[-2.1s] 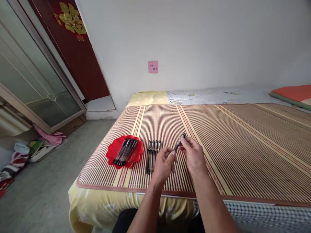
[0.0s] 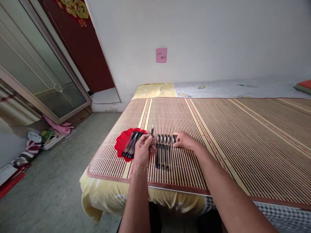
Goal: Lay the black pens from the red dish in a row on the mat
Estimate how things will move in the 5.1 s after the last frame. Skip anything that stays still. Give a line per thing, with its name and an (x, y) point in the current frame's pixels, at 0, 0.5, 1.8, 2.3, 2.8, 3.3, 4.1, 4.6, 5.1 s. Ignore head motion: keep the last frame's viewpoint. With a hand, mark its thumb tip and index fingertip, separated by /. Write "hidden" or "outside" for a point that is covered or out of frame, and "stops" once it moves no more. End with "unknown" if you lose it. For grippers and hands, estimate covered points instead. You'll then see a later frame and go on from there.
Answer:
black gel pen: (151, 138) (152, 138) (169, 144) (170, 145) (171, 145) (172, 145) (169, 147) (171, 146) (174, 148)
left hand: (154, 135)/(151, 138) (155, 135)/(152, 138) (175, 144)/(171, 144) (180, 144)/(170, 144) (179, 144)/(171, 146) (177, 146)/(171, 150) (176, 144)/(169, 144) (175, 144)/(170, 148) (173, 139)/(175, 144)
right hand: (173, 146)/(172, 134) (172, 145)/(170, 135) (176, 134)/(176, 138) (176, 135)/(175, 137) (176, 136)/(175, 138) (178, 135)/(176, 136) (190, 129)/(191, 127) (187, 133)/(184, 131) (186, 129)/(184, 128)

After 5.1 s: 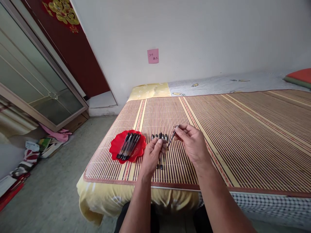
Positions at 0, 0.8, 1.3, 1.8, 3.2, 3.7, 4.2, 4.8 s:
black gel pen: (164, 148) (169, 158) (165, 158) stops
left hand: (163, 139)/(166, 144) (154, 142)/(154, 143) (157, 149)/(158, 149) (164, 162)/(167, 162) (154, 150)/(159, 149) (154, 149)/(158, 149) (157, 153)/(162, 151) (157, 152)/(161, 151)
right hand: (174, 129)/(173, 128) (166, 144)/(168, 146) (170, 149)/(168, 145) (170, 155)/(170, 153) (168, 170)/(163, 162) stops

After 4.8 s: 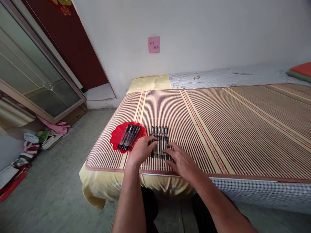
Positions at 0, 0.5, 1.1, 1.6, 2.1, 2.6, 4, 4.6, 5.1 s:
right hand: (166, 160)/(162, 151) (169, 159)/(163, 147) (169, 158)/(163, 148) (174, 159)/(168, 147) (172, 159)/(168, 148) (172, 158)/(167, 148) (167, 159)/(163, 147) (166, 159)/(164, 146) (168, 158)/(162, 148)

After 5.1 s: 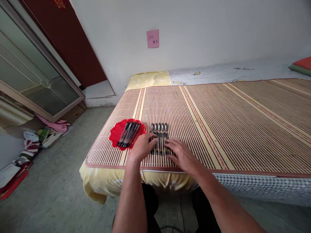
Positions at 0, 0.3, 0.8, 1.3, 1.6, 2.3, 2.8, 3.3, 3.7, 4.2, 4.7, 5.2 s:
black gel pen: hidden hidden hidden hidden hidden hidden hidden hidden (125, 133) (126, 132) (129, 128) (178, 136)
clear and black pen cap: hidden hidden hidden hidden hidden hidden hidden hidden (127, 125) (129, 126) (132, 120) (184, 128)
left hand: (158, 139)/(160, 139) (158, 139)/(160, 139) (157, 139)/(160, 139) (157, 139)/(159, 139) (157, 139)/(159, 138) (157, 139)/(159, 138) (156, 142)/(159, 142) (126, 132)/(125, 132) (129, 136)/(127, 136) (129, 136)/(125, 134) (132, 131)/(130, 133) (179, 140)/(175, 142)
right hand: (167, 154)/(162, 145) (167, 155)/(162, 144) (172, 149)/(168, 141) (170, 154)/(166, 142) (169, 155)/(165, 143) (169, 154)/(165, 145) (175, 140)/(178, 147) (174, 139)/(178, 146) (176, 136)/(179, 143) (177, 136)/(180, 143) (176, 136)/(178, 142) (184, 129)/(179, 124)

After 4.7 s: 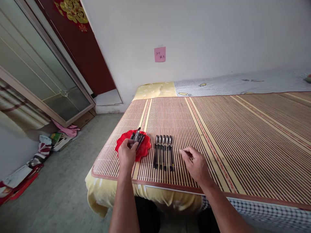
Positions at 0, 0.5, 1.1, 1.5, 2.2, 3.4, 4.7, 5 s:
black gel pen: (135, 139) (183, 151) (159, 147) (156, 144) (155, 144) (156, 144) (165, 148) (166, 147)
clear and black pen cap: (138, 131) (189, 144) (202, 140) (179, 134) (175, 140) (175, 139) hidden hidden
left hand: (137, 142)/(135, 144) (184, 157)/(180, 158) (166, 148)/(163, 148) (161, 143)/(158, 143) (159, 143)/(157, 144) (161, 143)/(158, 145) (169, 147)/(168, 152) (174, 147)/(166, 147)
right hand: (181, 151)/(184, 157) (189, 145)/(185, 139) (202, 136)/(199, 135) (175, 136)/(176, 135) (177, 146)/(173, 136) (174, 145)/(172, 135) (172, 137)/(171, 139) (171, 138)/(170, 139)

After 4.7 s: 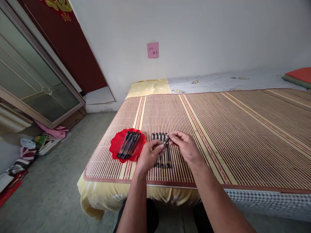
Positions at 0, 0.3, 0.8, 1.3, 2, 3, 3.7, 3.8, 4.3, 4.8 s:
black gel pen: (162, 146) (163, 145) (165, 147) (166, 148) (160, 152) (166, 148) (175, 157) stops
left hand: (166, 144)/(165, 149) (171, 144)/(163, 145) (170, 141)/(168, 148) (170, 143)/(170, 148) (167, 147)/(163, 154) (169, 141)/(169, 149) (161, 145)/(162, 146) (163, 147)/(164, 148) stops
right hand: (168, 135)/(167, 136) (168, 136)/(166, 137) (169, 137)/(166, 136) (170, 139)/(166, 136) (198, 127)/(197, 125) (169, 136)/(168, 137) (173, 142)/(174, 147) (172, 142)/(172, 146) (174, 146)/(172, 145) (174, 146)/(173, 146)

